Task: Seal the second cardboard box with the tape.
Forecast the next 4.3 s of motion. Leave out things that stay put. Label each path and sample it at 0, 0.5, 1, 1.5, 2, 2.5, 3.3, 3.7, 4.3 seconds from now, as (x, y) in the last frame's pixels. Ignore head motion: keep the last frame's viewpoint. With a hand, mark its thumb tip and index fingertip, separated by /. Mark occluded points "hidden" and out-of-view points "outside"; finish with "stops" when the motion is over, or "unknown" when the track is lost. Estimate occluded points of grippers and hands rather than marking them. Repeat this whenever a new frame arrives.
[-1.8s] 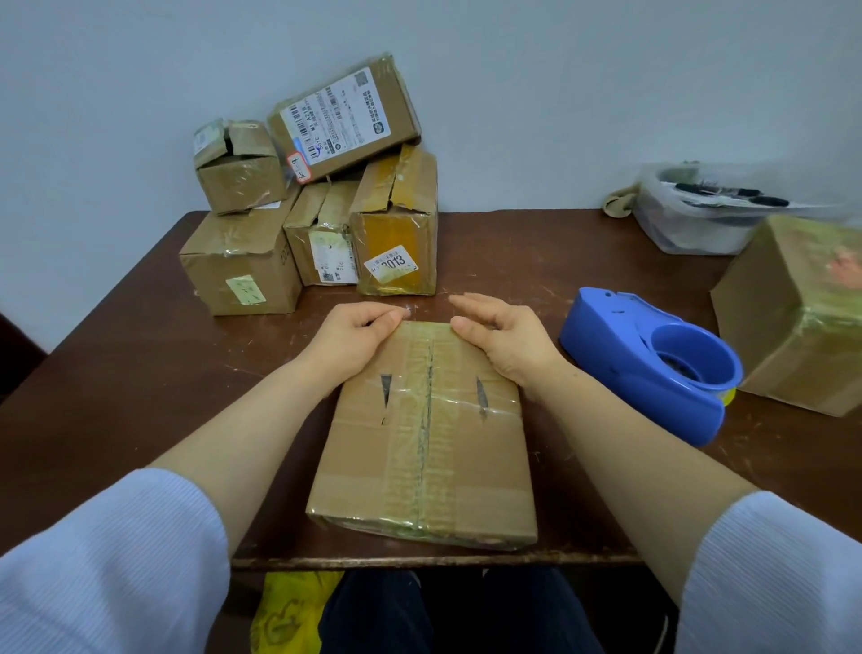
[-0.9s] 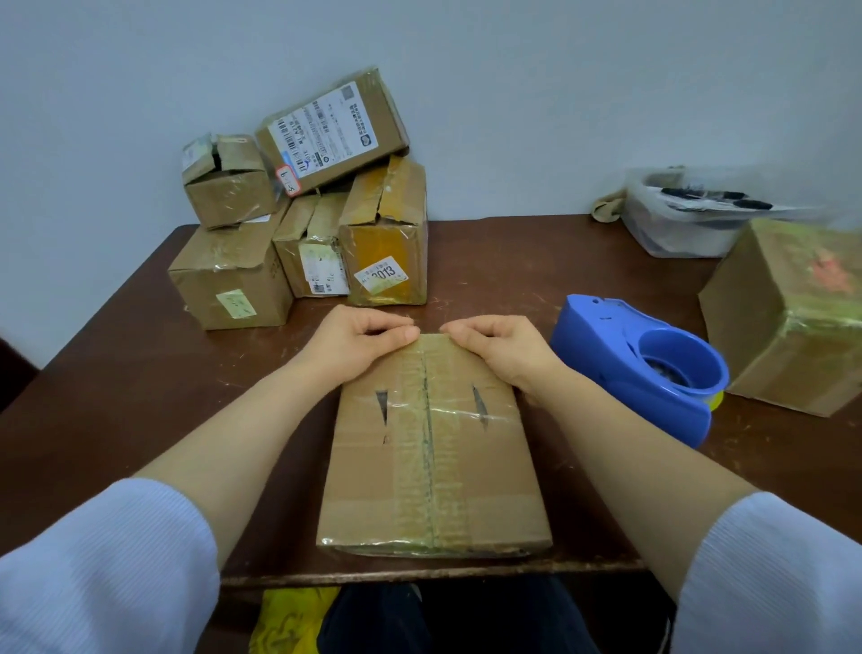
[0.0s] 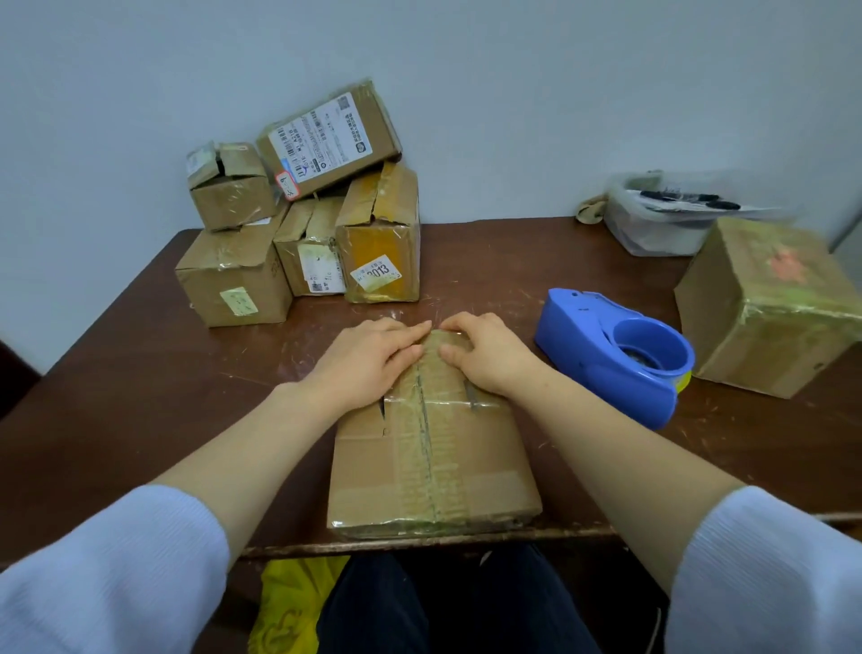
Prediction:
flat cardboard box: (431, 434) (419, 376) (381, 388) (391, 417) (407, 419) stops
blue tape dispenser: (614, 353) (614, 353) (599, 357) (605, 328) (602, 310) (580, 316) (572, 333) (568, 376) (596, 424)
left hand: (421, 345)/(431, 317) (398, 349)/(382, 303) (476, 451)/(456, 336) (509, 352)/(452, 306) (526, 192)/(548, 222) (527, 219)/(528, 254) (468, 284)/(467, 274) (419, 246)/(410, 262) (434, 267)/(436, 274)
right hand: (438, 342)/(438, 319) (411, 407)/(436, 342) (566, 349)/(619, 322) (589, 347)/(653, 360) (652, 380)/(607, 331) (617, 374)/(595, 334) (600, 325)/(587, 344) (567, 357)/(568, 384) (598, 411)/(589, 439)

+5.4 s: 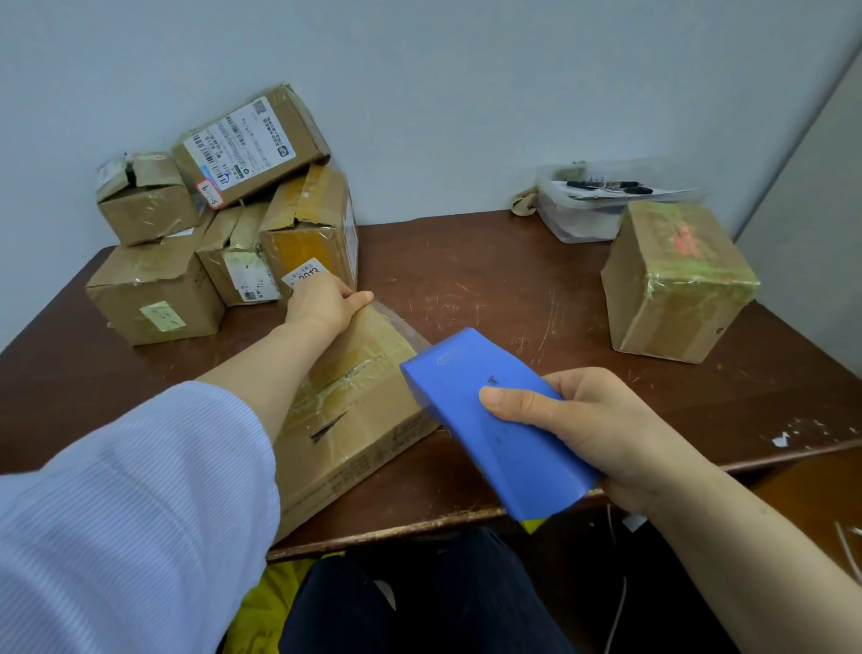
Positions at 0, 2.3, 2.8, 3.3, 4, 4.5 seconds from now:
flat cardboard box: (347, 409) (319, 406) (324, 413) (324, 447) (329, 455) (332, 451)
blue tape dispenser: (498, 422) hidden (519, 303) (522, 322) stops
left hand: (371, 289)/(346, 304) (391, 307)/(342, 282) (372, 308)/(331, 286) (307, 324)/(287, 317) (332, 328)/(333, 333) (323, 328)/(327, 333)

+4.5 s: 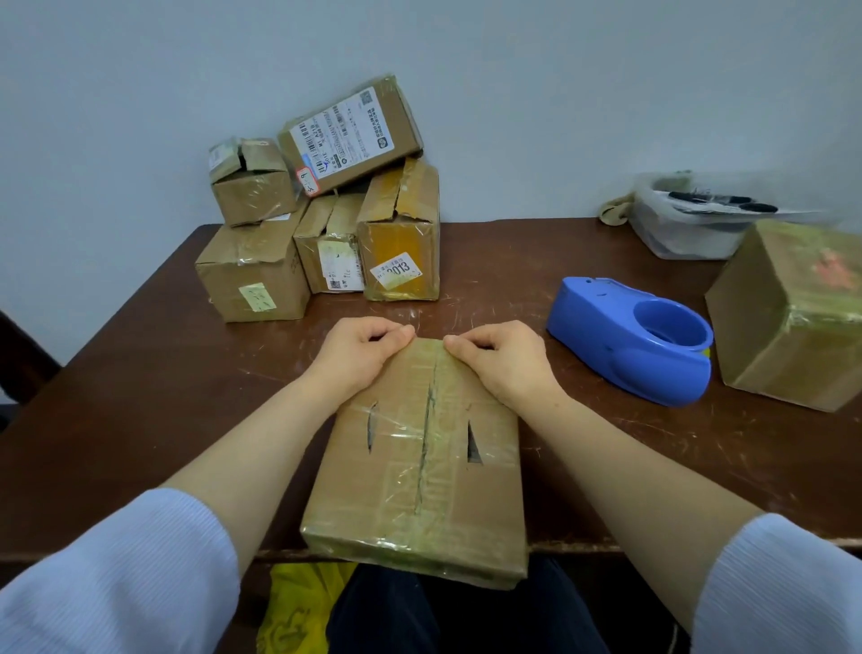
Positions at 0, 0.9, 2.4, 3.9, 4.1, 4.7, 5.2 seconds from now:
flat cardboard box: (422, 456) (427, 458) (431, 451) (549, 237) (630, 196) (594, 205) (582, 243)
left hand: (413, 325)/(418, 332) (403, 327)/(407, 332) (406, 330)/(410, 315) (463, 219)/(468, 224) (545, 188)/(537, 193) (542, 229)/(532, 225) (509, 211)/(509, 194)
right hand: (447, 332)/(445, 338) (448, 326)/(451, 338) (445, 331)/(436, 327) (587, 251)/(576, 254) (651, 199)/(648, 213) (642, 217)/(631, 230) (562, 201)/(544, 197)

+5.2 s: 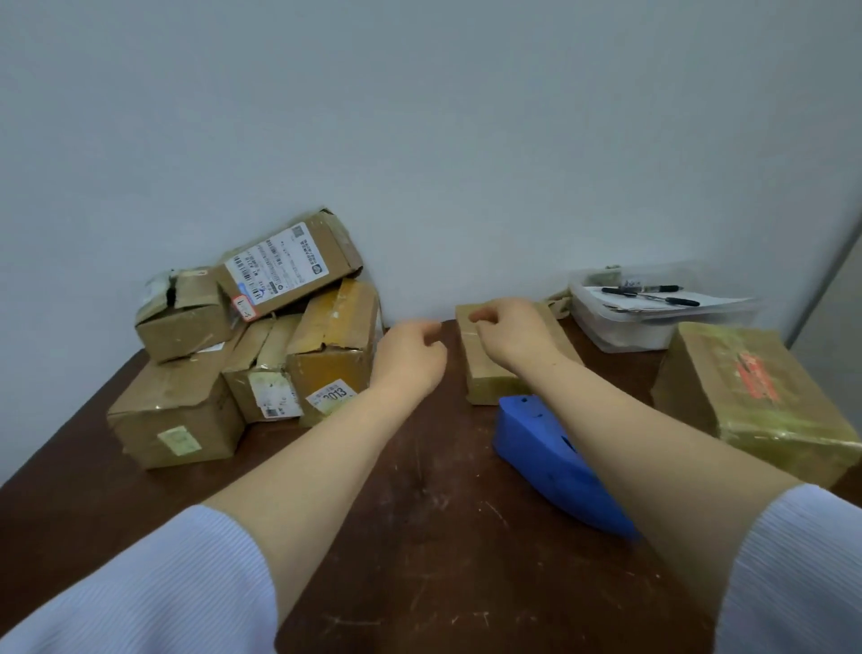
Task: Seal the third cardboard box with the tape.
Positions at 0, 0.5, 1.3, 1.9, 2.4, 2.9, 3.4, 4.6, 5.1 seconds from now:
blue tape dispenser: (555, 465) (555, 465) (555, 465) (561, 460) (565, 456) (537, 392) (493, 381) (497, 373) (542, 401)
cardboard box with orange tape: (335, 351) (327, 354) (324, 515) (339, 511) (349, 541) stops
left hand: (434, 337)/(435, 316) (298, 346)/(296, 319) (375, 531)/(375, 493) (385, 503)/(376, 405) (425, 530)/(383, 436) (359, 329)/(389, 355) (392, 315)/(383, 328) (232, 366)/(217, 358) (208, 437)/(183, 430)
right hand: (488, 320)/(472, 314) (355, 326)/(360, 307) (393, 434)/(371, 420) (536, 430)/(563, 402) (533, 460)/(583, 470) (544, 421)/(548, 406) (489, 400)/(497, 388) (447, 345)/(492, 359) (488, 375)/(537, 384)

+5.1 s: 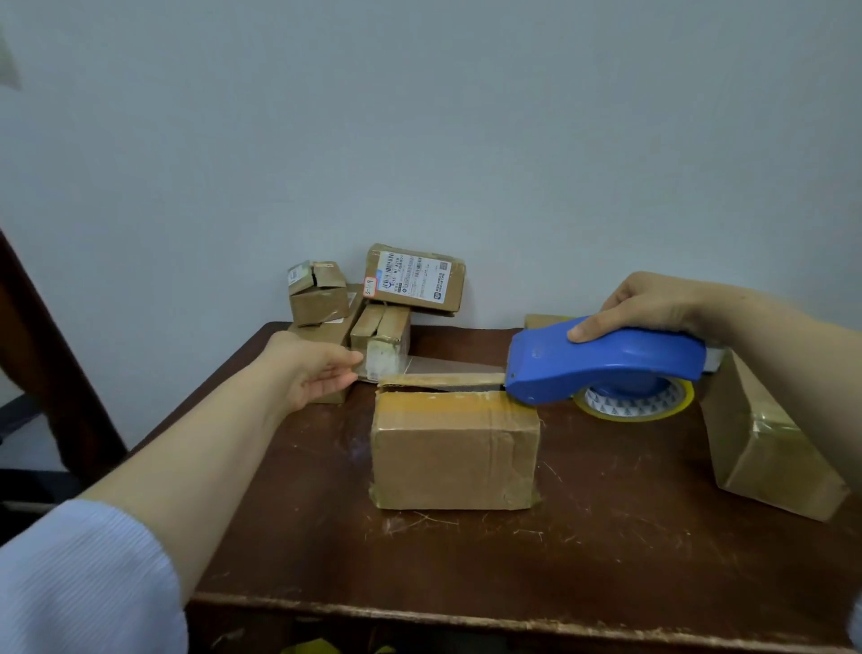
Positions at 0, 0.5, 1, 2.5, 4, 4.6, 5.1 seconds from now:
blue tape dispenser: (603, 365) (586, 365) (581, 369) (607, 410) (620, 391) (592, 434) (592, 434)
cardboard box with orange tape: (455, 444) (455, 444) (455, 444) (438, 432) (443, 425) (446, 434) (436, 433)
left hand: (364, 363)/(349, 356) (366, 388)/(347, 382) (380, 413)/(372, 412) (478, 367)/(468, 353) (525, 387)/(488, 365) (442, 359)/(439, 333) (408, 370)/(399, 357)
right hand: (567, 337)/(602, 350) (546, 340)/(589, 343) (542, 343)/(588, 346) (606, 432)/(541, 358) (572, 417)/(596, 364) (519, 370)/(518, 341) (478, 385)/(493, 369)

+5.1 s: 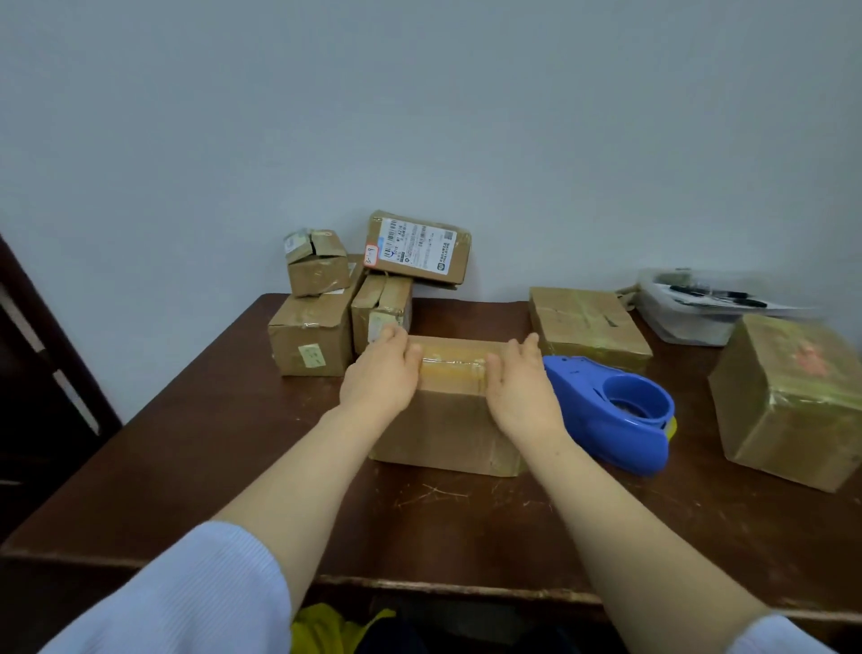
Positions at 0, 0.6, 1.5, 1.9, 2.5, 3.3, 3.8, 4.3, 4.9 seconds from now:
blue tape dispenser: (609, 411) (609, 411) (609, 411) (609, 411) (613, 405) (622, 334) (633, 323) (676, 304) (640, 350)
left hand: (417, 341)/(406, 328) (391, 340)/(390, 350) (397, 345)/(365, 339) (375, 344)/(387, 367) (490, 389)/(466, 321) (496, 289)/(502, 295) (539, 287)/(533, 295) (484, 283)/(484, 277) (450, 290)/(446, 297)
right hand: (490, 357)/(504, 341) (519, 341)/(527, 329) (501, 343)/(518, 332) (510, 336)/(520, 344) (553, 374)/(574, 353) (595, 404)/(596, 365) (607, 403)/(592, 352) (566, 312)/(569, 338) (568, 352)/(580, 386)

